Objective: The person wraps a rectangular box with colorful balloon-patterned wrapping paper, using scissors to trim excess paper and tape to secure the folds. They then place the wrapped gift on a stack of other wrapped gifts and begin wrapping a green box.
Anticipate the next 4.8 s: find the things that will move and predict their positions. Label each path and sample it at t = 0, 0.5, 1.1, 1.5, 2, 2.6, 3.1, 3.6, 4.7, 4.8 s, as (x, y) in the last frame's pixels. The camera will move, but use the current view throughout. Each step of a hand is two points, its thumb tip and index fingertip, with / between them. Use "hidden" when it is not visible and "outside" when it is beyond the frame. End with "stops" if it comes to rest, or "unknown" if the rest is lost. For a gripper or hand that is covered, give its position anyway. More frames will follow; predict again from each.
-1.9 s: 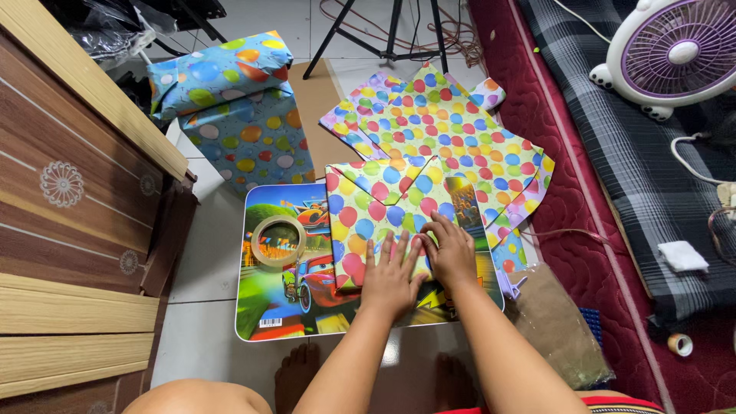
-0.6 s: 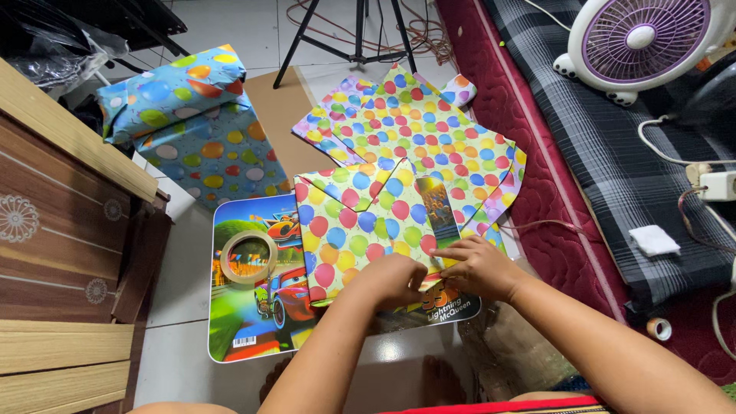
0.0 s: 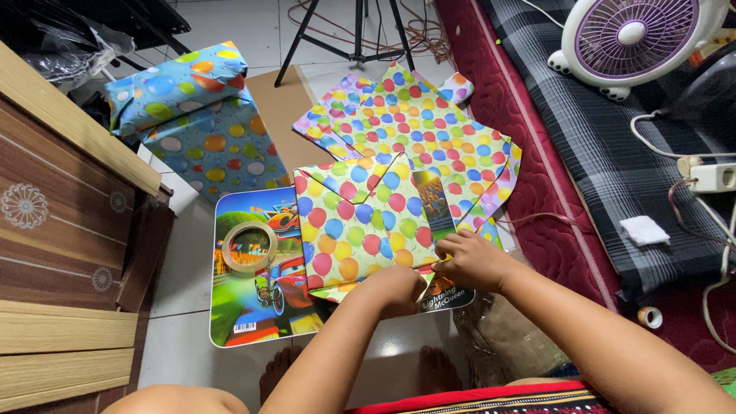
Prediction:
large roll of clear tape: (248, 246) (248, 246) (248, 246) (248, 246) (248, 246) (248, 246) (248, 246) (248, 246) (260, 260) (259, 259)
left hand: (412, 311)/(410, 304) (406, 269)/(409, 255) (394, 244)/(395, 234) (370, 258)/(342, 234) (350, 257)/(340, 248) (391, 263)/(368, 224) (374, 245)/(353, 217) (354, 236)/(331, 213) (277, 275)/(277, 264) (276, 272)/(275, 261)
right hand: (445, 276)/(437, 273) (437, 275)/(435, 267) (415, 264)/(424, 255) (410, 258)/(421, 255) (410, 254)/(423, 252) (404, 256)/(422, 238) (390, 277)/(382, 236) (388, 284)/(376, 243) (400, 244)/(412, 240) (401, 243)/(413, 240)

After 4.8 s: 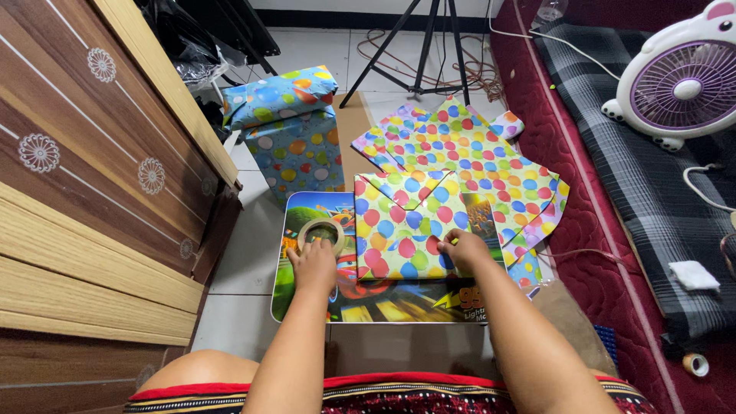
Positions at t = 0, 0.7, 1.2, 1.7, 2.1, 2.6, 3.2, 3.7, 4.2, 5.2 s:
large roll of clear tape: (321, 238) (406, 236) (399, 232) (402, 232) (416, 228) (412, 235) (415, 235) (420, 230) (411, 242) (426, 237)
left hand: (327, 256)/(326, 247) (389, 238)/(391, 236) (383, 238)/(388, 239) (385, 237)/(391, 238) (400, 239)/(398, 227) (407, 242)/(407, 234) (396, 236)/(405, 236) (411, 241)/(399, 224) (409, 238)/(413, 240) (412, 241)/(411, 227)
right hand: (438, 247)/(448, 246) (432, 246)/(444, 247) (438, 249)/(446, 244) (429, 228)/(423, 228) (436, 223)/(436, 216) (447, 218)/(436, 220) (436, 232)/(424, 221) (430, 238)/(422, 224) (434, 259)/(431, 245) (436, 248)/(424, 220)

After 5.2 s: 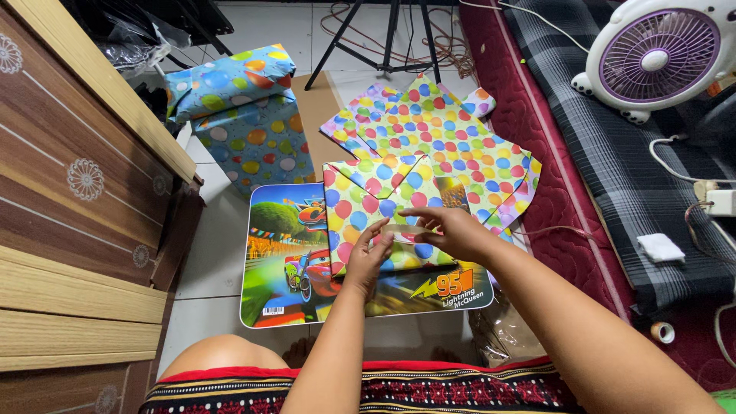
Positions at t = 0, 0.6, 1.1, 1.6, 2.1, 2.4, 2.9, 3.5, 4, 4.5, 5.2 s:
small metal scissors: (293, 274) (293, 274) (293, 274) (293, 274) (293, 274) (293, 274) (293, 274) (293, 274) (300, 282) (323, 224) (416, 240)
left hand: (388, 235)/(387, 220) (394, 234)/(390, 218) (395, 234)/(392, 218) (397, 234)/(395, 220) (415, 251)/(402, 218) (414, 249)/(402, 219) (407, 238)/(404, 215) stops
right hand: (414, 242)/(400, 213) (418, 253)/(404, 226) (409, 239)/(407, 228) (406, 230)/(408, 223) (411, 239)/(417, 223) (406, 231)/(409, 216) (408, 218)/(409, 205) (323, 280)/(312, 271) (306, 275)/(301, 276) (317, 229)/(317, 219) (429, 244)/(427, 241)

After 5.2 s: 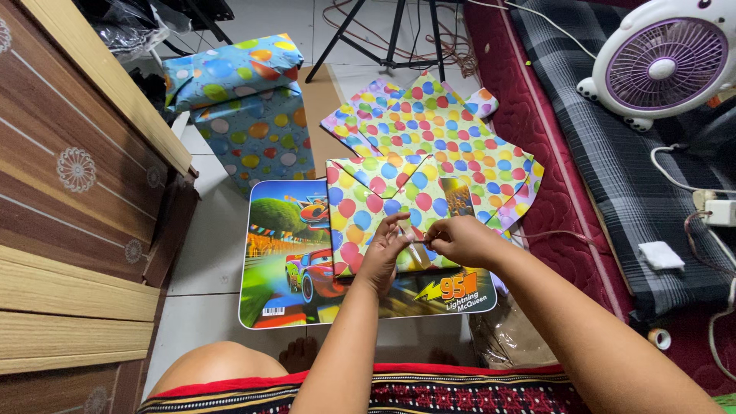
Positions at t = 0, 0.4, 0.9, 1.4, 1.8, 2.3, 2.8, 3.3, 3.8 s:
small metal scissors: (421, 241) (437, 223) (433, 228) (431, 228) (435, 225) (410, 209) (415, 188) (426, 209) (426, 210)
left hand: (409, 238)/(406, 215) (414, 241)/(407, 217) (418, 245)/(413, 224) (418, 245)/(413, 224) (417, 245)/(409, 214) (417, 245)/(411, 214) (408, 239)/(385, 202) stops
right hand: (433, 245)/(430, 242) (446, 245)/(457, 229) (440, 248)/(449, 225) (443, 240)/(453, 226) (445, 249)/(454, 220) (414, 218)/(422, 193) (411, 204)/(427, 184) (419, 223)/(437, 211) (422, 227)/(438, 214)

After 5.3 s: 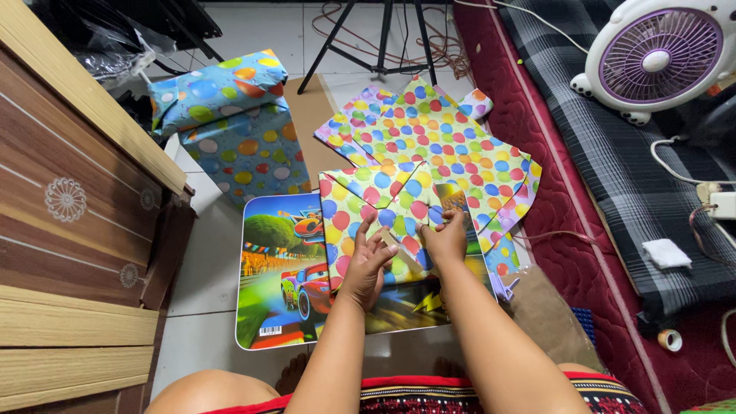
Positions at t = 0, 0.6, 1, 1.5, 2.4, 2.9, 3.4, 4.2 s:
large roll of clear tape: (399, 252) (414, 251) (429, 251) (397, 248) (393, 225) (394, 230) (388, 230) hidden
small metal scissors: (431, 219) (427, 204) (448, 193) (419, 194) (413, 179) (417, 184) (406, 189) (403, 233)
left hand: (393, 249)/(372, 214) (393, 251)/(384, 205) (399, 227)/(406, 209) (374, 205)/(373, 207) (384, 197)/(372, 180) (370, 210)/(372, 198) (391, 229)/(375, 194) (385, 244)/(390, 210)
right hand: (417, 225)/(446, 215) (420, 225)/(431, 200) (439, 218)/(462, 188) (412, 216)/(435, 190) (405, 200)/(429, 179) (407, 204)/(434, 183) (400, 212)/(425, 190) (407, 259)/(428, 237)

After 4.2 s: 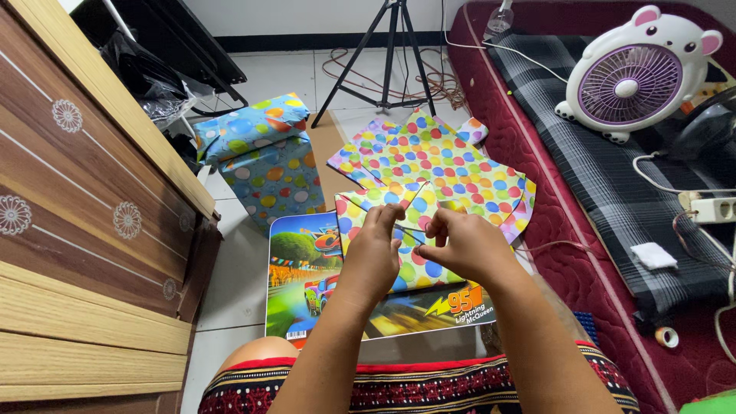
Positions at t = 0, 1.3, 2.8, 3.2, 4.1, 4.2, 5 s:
small metal scissors: (414, 232) (400, 207) (386, 238) (386, 236) (376, 238) (371, 250) hidden
left hand: (399, 240)/(403, 212) (386, 257)/(390, 214) (381, 266)/(370, 249) (384, 271)/(368, 247) (375, 250)/(370, 249) (373, 256)/(369, 258) (326, 283)/(313, 282)
right hand: (419, 253)/(435, 235) (397, 229)/(415, 203) (389, 254)/(391, 231) (388, 253)/(392, 230) (375, 254)/(387, 237) (373, 264)/(384, 252) (444, 263)/(478, 248)

